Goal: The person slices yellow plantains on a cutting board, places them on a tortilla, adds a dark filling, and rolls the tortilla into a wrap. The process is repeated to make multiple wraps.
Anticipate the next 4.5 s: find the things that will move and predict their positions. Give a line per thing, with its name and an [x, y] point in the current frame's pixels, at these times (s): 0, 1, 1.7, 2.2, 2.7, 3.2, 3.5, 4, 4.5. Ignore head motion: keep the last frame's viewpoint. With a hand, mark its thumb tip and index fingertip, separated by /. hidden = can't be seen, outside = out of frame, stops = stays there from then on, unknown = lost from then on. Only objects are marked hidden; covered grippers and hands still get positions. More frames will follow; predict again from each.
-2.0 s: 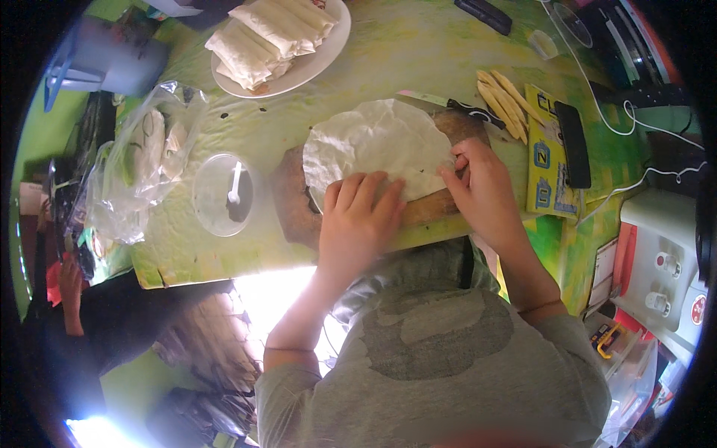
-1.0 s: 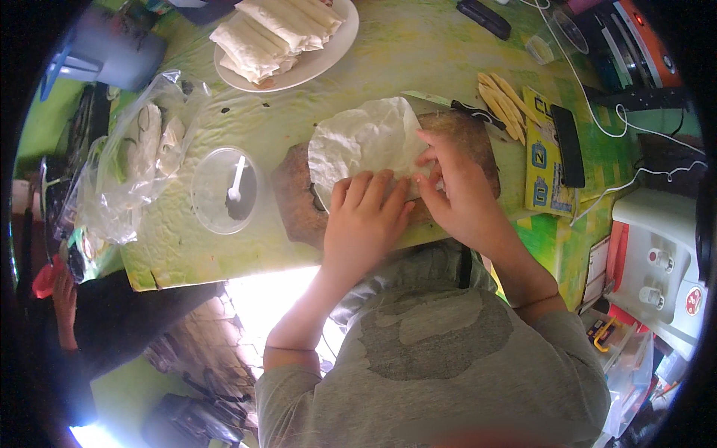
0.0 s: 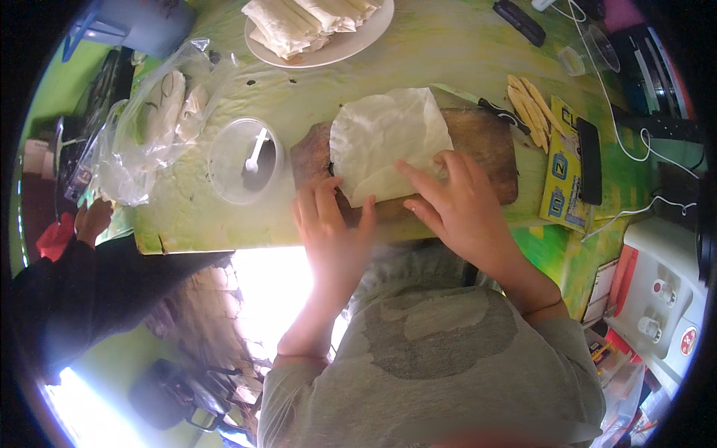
thin white tortilla wrap: [389, 143] [392, 138] [401, 138] stops
left hand: [364, 203]/[339, 180] [365, 183]/[357, 164] [389, 190]/[389, 177] [386, 201]/[397, 182] [391, 199]/[398, 178] [387, 194]/[391, 177] [383, 185]/[386, 167] [383, 186]/[389, 171] [379, 189]/[384, 173]
right hand: [408, 205]/[403, 166] [402, 219]/[396, 174] [420, 203]/[431, 167] [451, 193]/[441, 178] [445, 191]/[443, 174] [445, 181]/[446, 171] [439, 173]/[440, 163] [443, 177]/[446, 163] [451, 173]/[449, 162]

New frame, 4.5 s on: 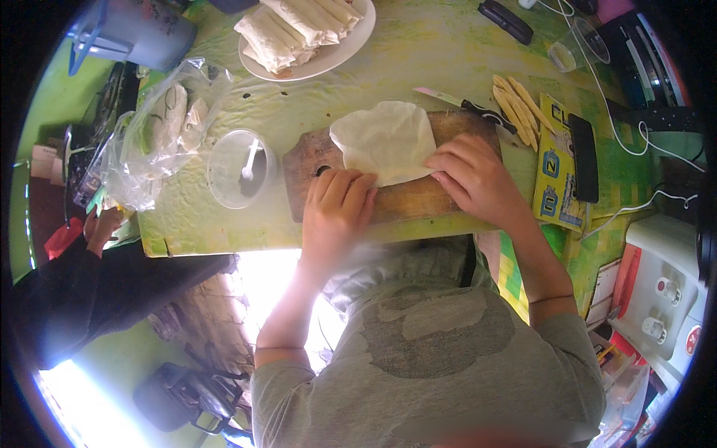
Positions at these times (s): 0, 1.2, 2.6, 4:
thin white tortilla wrap: [385, 143] [386, 149] [390, 156] [392, 160]
left hand: [367, 193]/[371, 178] [368, 192]/[373, 178] [369, 189]/[376, 176] [361, 166]/[361, 157]
right hand: [438, 176]/[434, 165] [432, 179]/[428, 165] [427, 179]/[425, 167] [424, 160]/[424, 150]

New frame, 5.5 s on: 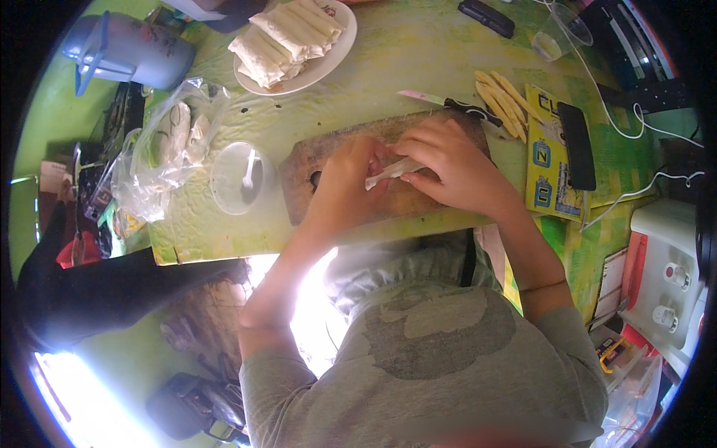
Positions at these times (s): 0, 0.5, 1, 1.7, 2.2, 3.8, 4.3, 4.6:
thin white tortilla wrap: [395, 169] [393, 174] [388, 184] [389, 184] [336, 119] hidden hidden hidden
left hand: [383, 179]/[383, 156] [379, 198]/[383, 190] [375, 193]/[371, 172] [362, 198]/[371, 180] [281, 122]/[300, 91] [190, 127]/[179, 80] [384, 265]/[351, 174] [298, 229]/[254, 181]
right hand: [408, 175]/[397, 151] [418, 189]/[411, 181] [406, 192]/[407, 171] [418, 192]/[408, 178] [375, 137]/[351, 120] [395, 82]/[382, 34] [542, 195]/[514, 114] [620, 216]/[643, 191]

